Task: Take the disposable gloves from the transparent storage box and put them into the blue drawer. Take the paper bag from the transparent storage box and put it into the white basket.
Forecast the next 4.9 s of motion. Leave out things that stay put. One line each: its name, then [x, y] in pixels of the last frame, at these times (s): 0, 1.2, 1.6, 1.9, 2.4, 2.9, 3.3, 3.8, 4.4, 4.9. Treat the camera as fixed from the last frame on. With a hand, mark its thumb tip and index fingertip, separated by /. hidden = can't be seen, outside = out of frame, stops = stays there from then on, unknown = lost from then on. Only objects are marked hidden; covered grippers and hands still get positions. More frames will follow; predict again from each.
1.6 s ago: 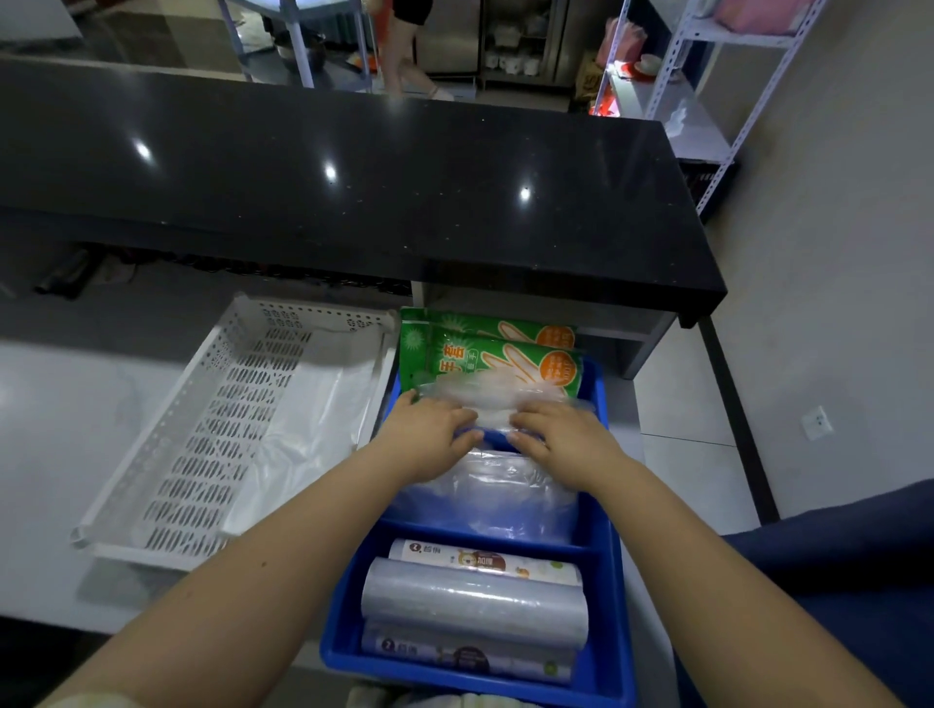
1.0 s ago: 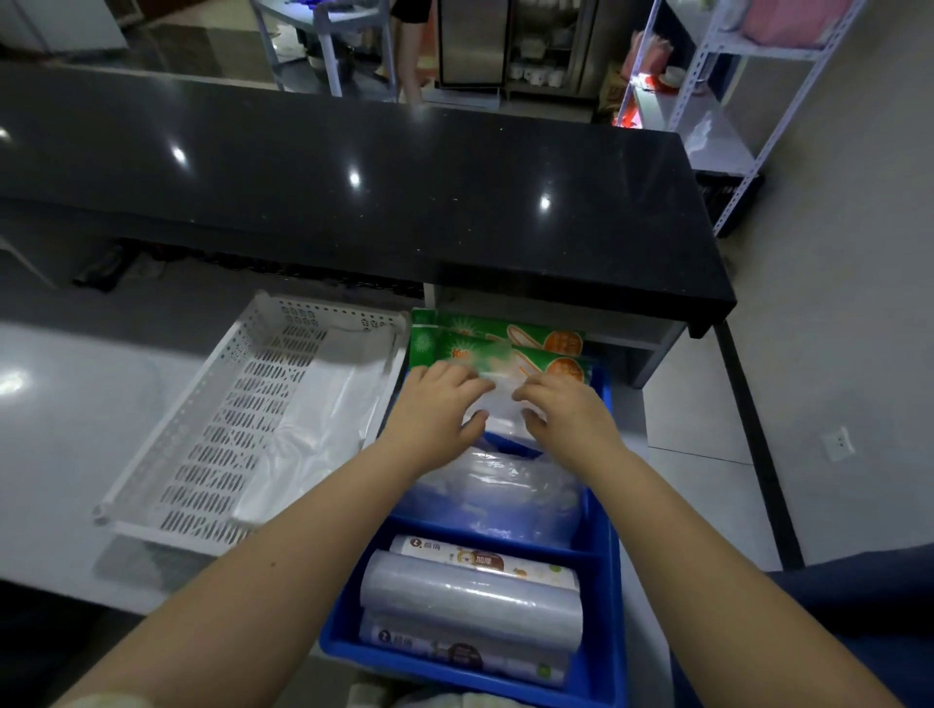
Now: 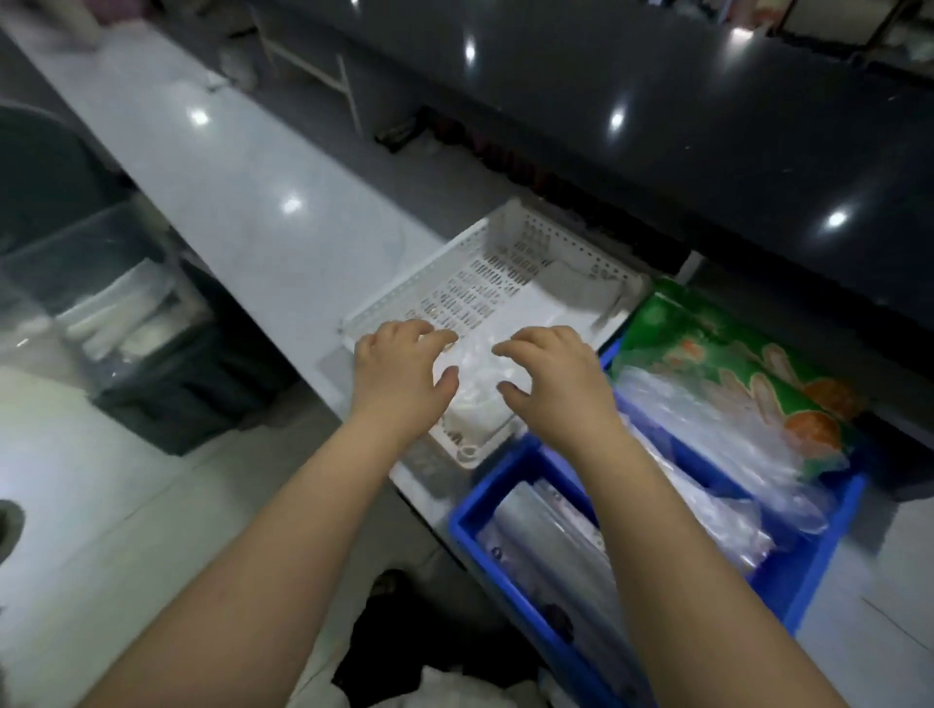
bundle of white paper bags: [117, 307] [117, 307] [117, 307] [117, 307] [117, 307] [117, 307] [117, 307] [115, 302] [118, 303] [86, 282]
left hand: [453, 367]/[452, 334] outside outside outside [42, 312]/[46, 299] [121, 334]/[117, 318] [108, 338]/[114, 320] [100, 326]/[89, 304] [113, 318]/[101, 309] [68, 293]/[69, 289]
right hand: [502, 380]/[495, 346] outside outside [34, 257]/[28, 251] [81, 272]/[72, 265] [137, 292]/[116, 286] [134, 287]/[122, 282] [131, 301]/[120, 283] [134, 300]/[120, 284] [106, 266]/[97, 269]

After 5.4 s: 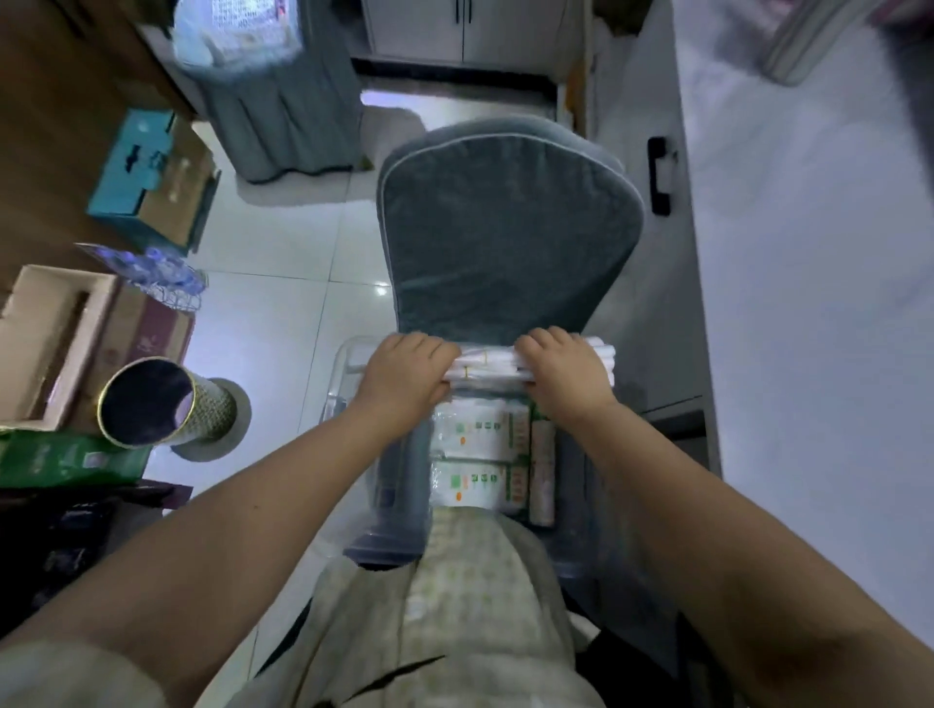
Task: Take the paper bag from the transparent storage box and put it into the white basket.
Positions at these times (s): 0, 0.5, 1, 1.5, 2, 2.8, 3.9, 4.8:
bundle of white paper bags: [486, 363] [486, 396] outside hidden hidden hidden hidden hidden
left hand: [432, 394]/[443, 363] [474, 395]/[487, 369] [799, 700]/[860, 701] unknown
right hand: [531, 378]/[521, 350] [541, 444]/[541, 407] outside unknown

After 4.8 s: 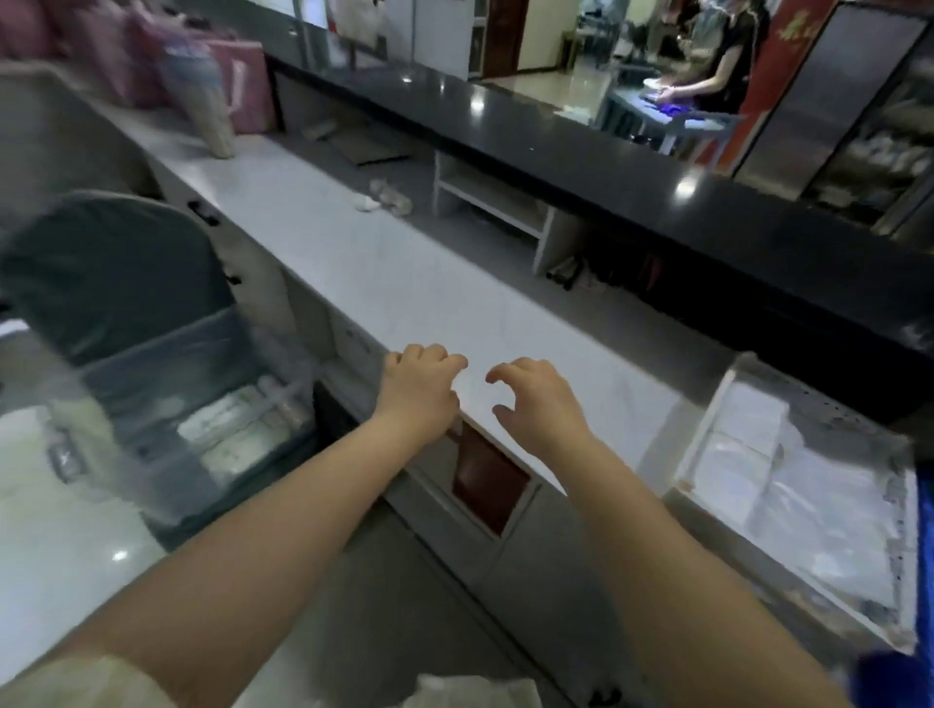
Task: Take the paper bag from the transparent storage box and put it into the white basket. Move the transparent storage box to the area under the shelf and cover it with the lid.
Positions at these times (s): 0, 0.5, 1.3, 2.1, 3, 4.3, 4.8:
transparent storage box: [197, 423] [197, 423] [197, 423] [202, 412] [230, 515] outside hidden
left hand: [447, 386]/[462, 357] outside [59, 275]/[77, 257] [129, 328]/[153, 322] [179, 370]/[177, 372] outside outside
right hand: [497, 400]/[489, 373] [90, 391]/[72, 368] [97, 279]/[99, 261] [151, 413]/[179, 403] [90, 582]/[121, 586] unknown

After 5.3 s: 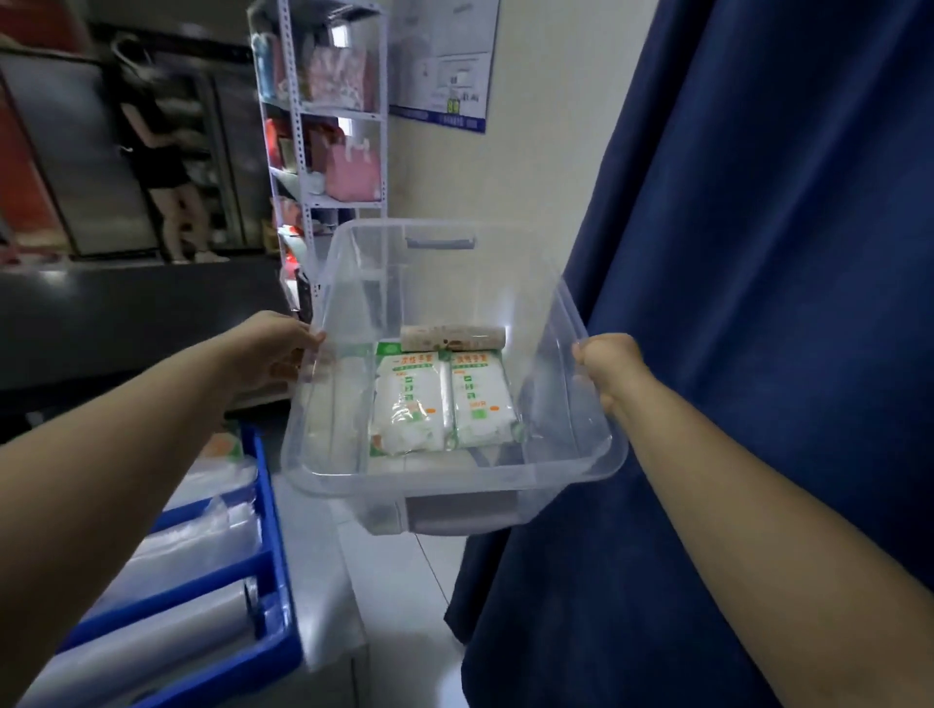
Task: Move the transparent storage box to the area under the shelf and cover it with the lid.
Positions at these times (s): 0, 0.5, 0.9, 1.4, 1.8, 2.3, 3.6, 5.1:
transparent storage box: [452, 372] [432, 319] [429, 299] [374, 291] [332, 269] [269, 246] [201, 206] [246, 263]
left hand: [323, 342]/[329, 346] [346, 295]/[349, 298] [367, 294]/[375, 291] [328, 279]/[321, 282] [282, 260]/[288, 256] [227, 235]/[231, 234] [156, 190]/[157, 194] unknown
right hand: [575, 350]/[574, 350] [513, 292]/[513, 295] [488, 272]/[486, 275] [426, 271]/[423, 268] [376, 248]/[371, 246] [310, 225]/[307, 226] [230, 189]/[227, 186] [238, 243]/[234, 241]

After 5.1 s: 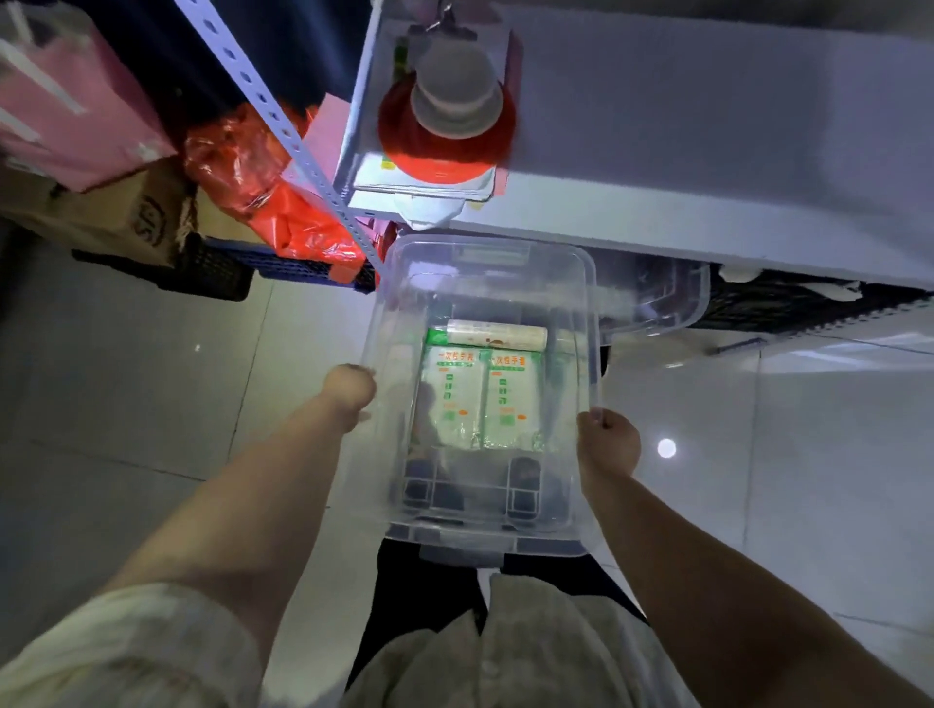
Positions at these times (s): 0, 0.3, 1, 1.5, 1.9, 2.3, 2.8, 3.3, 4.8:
transparent storage box: [479, 394] [466, 361] [467, 316] [467, 306] [459, 297] stops
transparent box lid: [649, 292] [649, 292] [649, 292] [649, 292] [649, 292] [620, 302] [553, 276] [513, 243] [497, 307]
right hand: [589, 425]/[582, 437] [560, 374]/[556, 385] [528, 346]/[537, 336] [510, 369]/[518, 363] [508, 358]/[533, 353] [617, 355]/[637, 345] [698, 374]/[687, 371] [610, 361]/[606, 357] [659, 397]/[660, 386]

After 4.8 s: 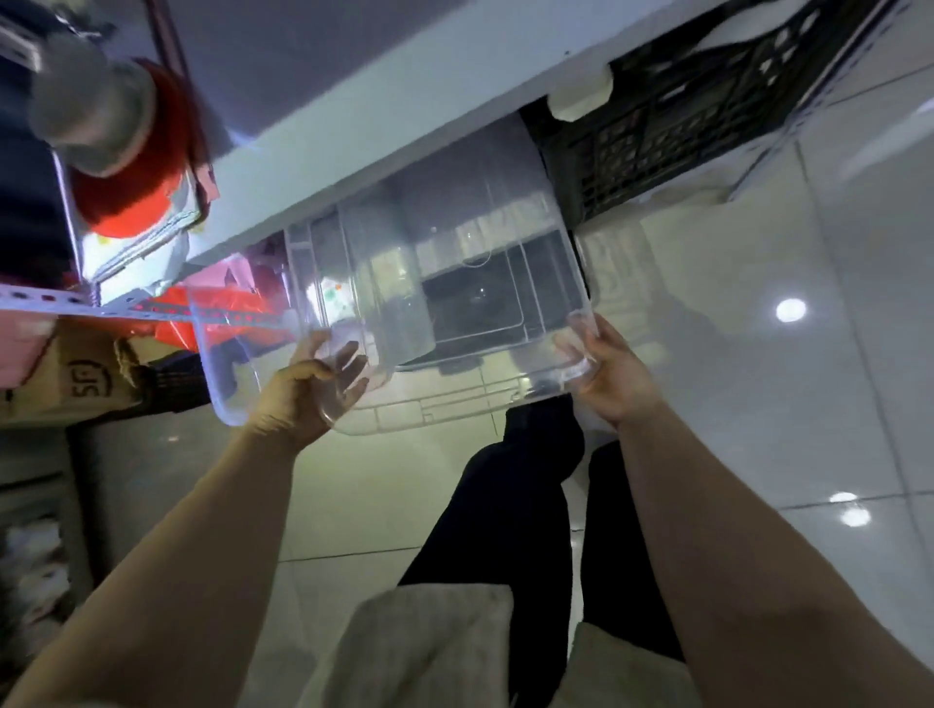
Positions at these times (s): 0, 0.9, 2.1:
transparent box lid: [438, 285] [340, 339] [348, 313]
left hand: [335, 384]/[338, 341] [214, 457]/[211, 423] [232, 420]/[226, 419]
right hand: [577, 332]/[577, 313] [392, 373]/[396, 350] [380, 395]/[403, 381]

